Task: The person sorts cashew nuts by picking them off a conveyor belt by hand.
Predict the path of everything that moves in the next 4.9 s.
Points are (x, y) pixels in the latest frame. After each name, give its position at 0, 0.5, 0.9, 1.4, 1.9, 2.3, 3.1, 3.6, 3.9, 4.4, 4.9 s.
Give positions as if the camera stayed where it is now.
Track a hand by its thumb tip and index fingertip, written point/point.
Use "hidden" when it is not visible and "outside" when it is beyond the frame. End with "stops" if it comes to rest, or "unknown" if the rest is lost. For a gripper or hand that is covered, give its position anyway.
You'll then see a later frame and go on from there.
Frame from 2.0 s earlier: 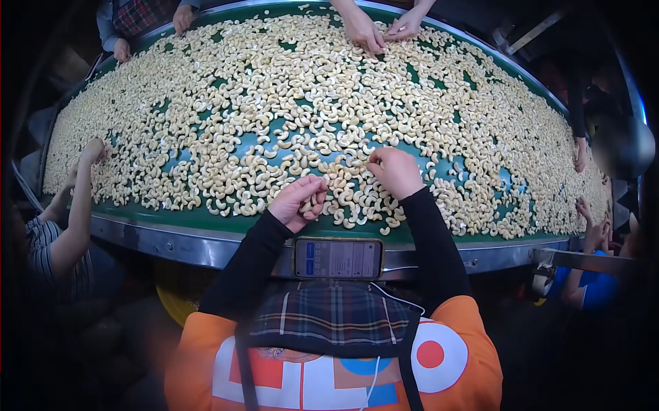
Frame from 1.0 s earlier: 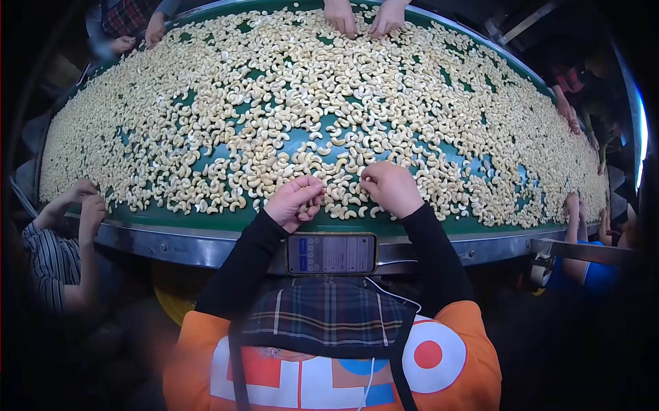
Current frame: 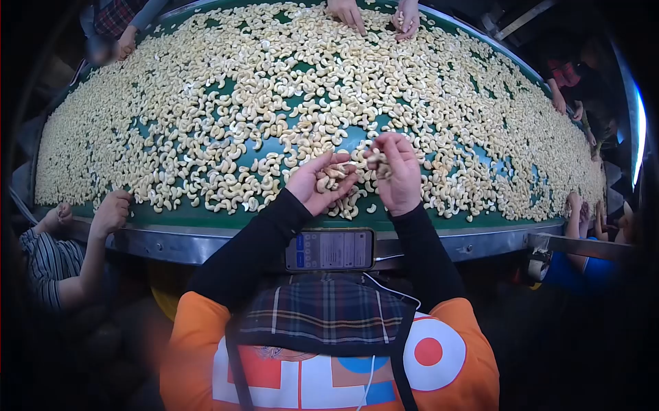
handful of cashew nuts: (331, 179) (284, 178) (221, 193) hidden hidden hidden hidden hidden hidden hidden hidden
left hand: (336, 156)/(348, 163) (280, 151)/(293, 153) (220, 165)/(229, 170) (118, 272)/(122, 265) (214, 149)/(211, 148) (167, 154)/(173, 153) (141, 157)/(151, 161) (130, 191)/(138, 176) (112, 194)/(114, 183) (111, 183)/(113, 173) (98, 194)/(99, 181)
right hand: (387, 141)/(381, 138) (375, 161)/(379, 157) (291, 162)/(295, 155) (271, 172)/(275, 167) (251, 180)/(255, 179) (232, 169)/(235, 163) (144, 177)/(144, 163) (167, 206)/(170, 192) (137, 192)/(136, 182) (117, 187)/(117, 178) (117, 195)/(116, 188)

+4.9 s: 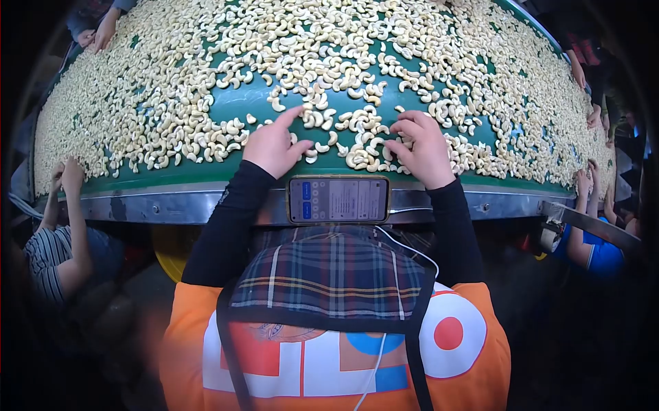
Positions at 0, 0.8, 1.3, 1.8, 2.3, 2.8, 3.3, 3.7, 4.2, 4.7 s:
handful of cashew nuts: hidden hidden hidden hidden hidden (140, 152) (120, 161) (106, 167) (95, 171) hidden
left hand: (307, 136)/(299, 114) (228, 100)/(235, 92) (200, 136)/(198, 124) (186, 118)/(181, 101) (212, 106)/(206, 103) (143, 128)/(146, 138) (122, 141)/(127, 144) (107, 149)/(111, 153) (94, 154)/(99, 157) (88, 151)/(93, 149)
right hand: (391, 142)/(395, 131) (354, 139)/(358, 128) (284, 142)/(283, 132) (240, 118)/(241, 110) (235, 85)/(237, 82) (191, 85)/(190, 80) (177, 103)/(182, 100) (173, 109)/(177, 106) (147, 139)/(149, 140) (108, 161)/(105, 152)

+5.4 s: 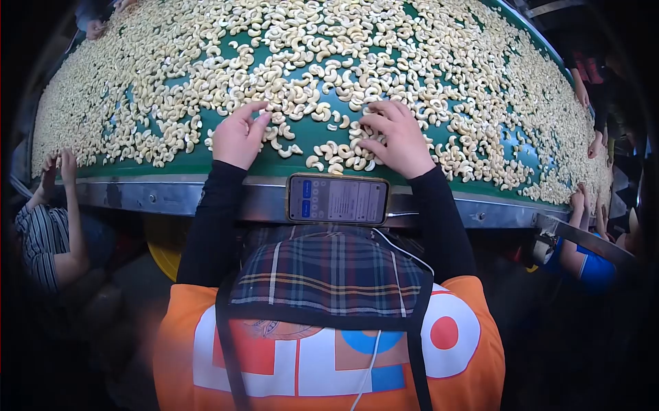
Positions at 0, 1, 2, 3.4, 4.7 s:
handful of cashew nuts: hidden hidden (170, 138) (131, 131) hidden
left hand: (275, 118)/(275, 107) (266, 90)/(266, 94) (175, 116)/(179, 122) (137, 108)/(140, 113) (95, 134)/(102, 129)
right hand: (364, 138)/(368, 124) (335, 118)/(341, 105) (278, 60)/(286, 55) (165, 107)/(173, 105) (116, 131)/(120, 124)

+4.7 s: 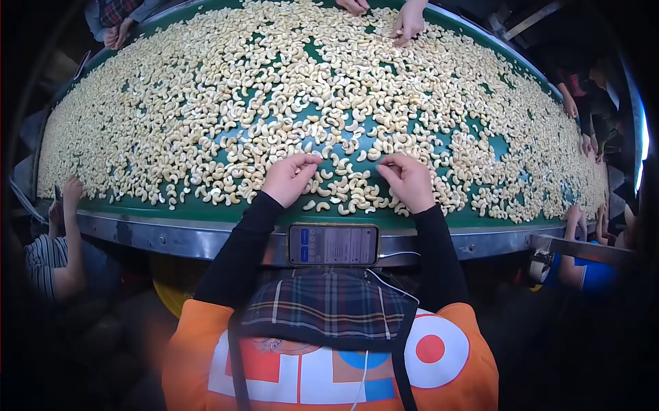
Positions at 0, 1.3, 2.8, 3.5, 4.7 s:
handful of cashew nuts: hidden (206, 200) hidden (121, 197) hidden
left hand: (312, 164)/(318, 159) (216, 177)/(221, 185) unknown
right hand: (379, 173)/(382, 166) (309, 189)/(314, 193) (272, 149)/(274, 150) (231, 144)/(236, 145) (132, 149)/(136, 153)

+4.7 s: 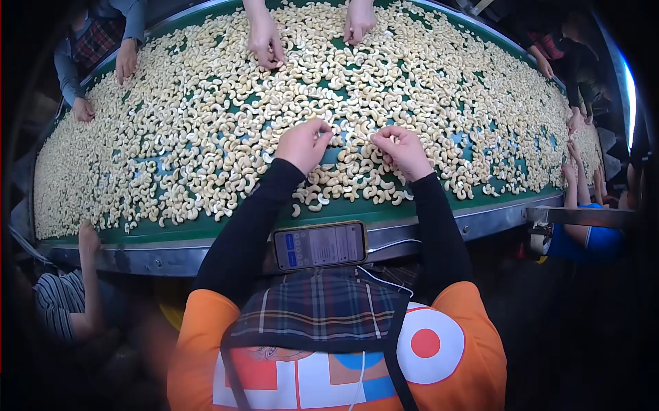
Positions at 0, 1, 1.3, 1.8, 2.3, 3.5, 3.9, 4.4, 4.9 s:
handful of cashew nuts: hidden (238, 194) (223, 187) (199, 176) (152, 207) (120, 191) (114, 200) (99, 211) (87, 216)
left hand: (327, 136)/(326, 134) (236, 167)/(247, 175) (232, 149)/(235, 156) (207, 176)/(209, 181) (153, 186)/(159, 193) (116, 172)/(126, 173) (110, 180)/(114, 183) (98, 190)/(99, 196) (84, 198)/(86, 203)
right hand: (375, 136)/(378, 142) (269, 168)/(273, 172) (262, 163)/(266, 166) (248, 121)/(257, 120) (209, 136)/(218, 132) (119, 158)/(121, 162) (144, 179)/(148, 169) (121, 205)/(121, 202) (112, 202)/(113, 192)

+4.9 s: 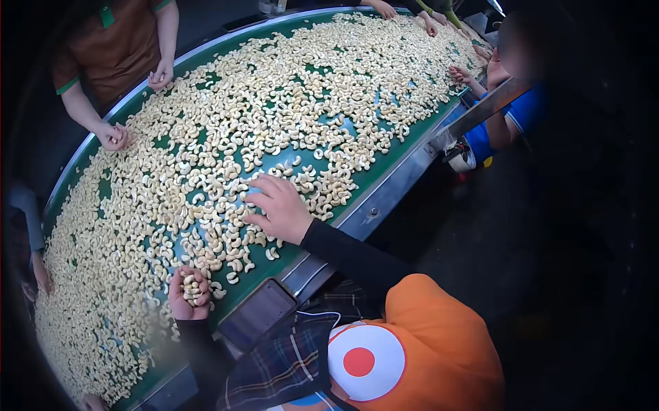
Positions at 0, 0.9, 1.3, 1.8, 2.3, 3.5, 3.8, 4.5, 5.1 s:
handful of cashew nuts: (193, 290) outside hidden hidden hidden hidden hidden hidden hidden
left hand: (173, 269)/(184, 271) outside (153, 402)/(150, 388) (149, 306)/(144, 305) (129, 336)/(134, 339) (110, 359)/(114, 357) (106, 366)/(111, 368) (103, 375)/(108, 377) (99, 383)/(103, 384)
right hand: (254, 218)/(254, 202) (212, 250)/(204, 241) (190, 277)/(185, 267) (156, 301)/(152, 296) (129, 275)/(129, 273) (111, 300)/(111, 295) (115, 296)/(115, 291) (98, 307)/(96, 303) (95, 296)/(98, 293)

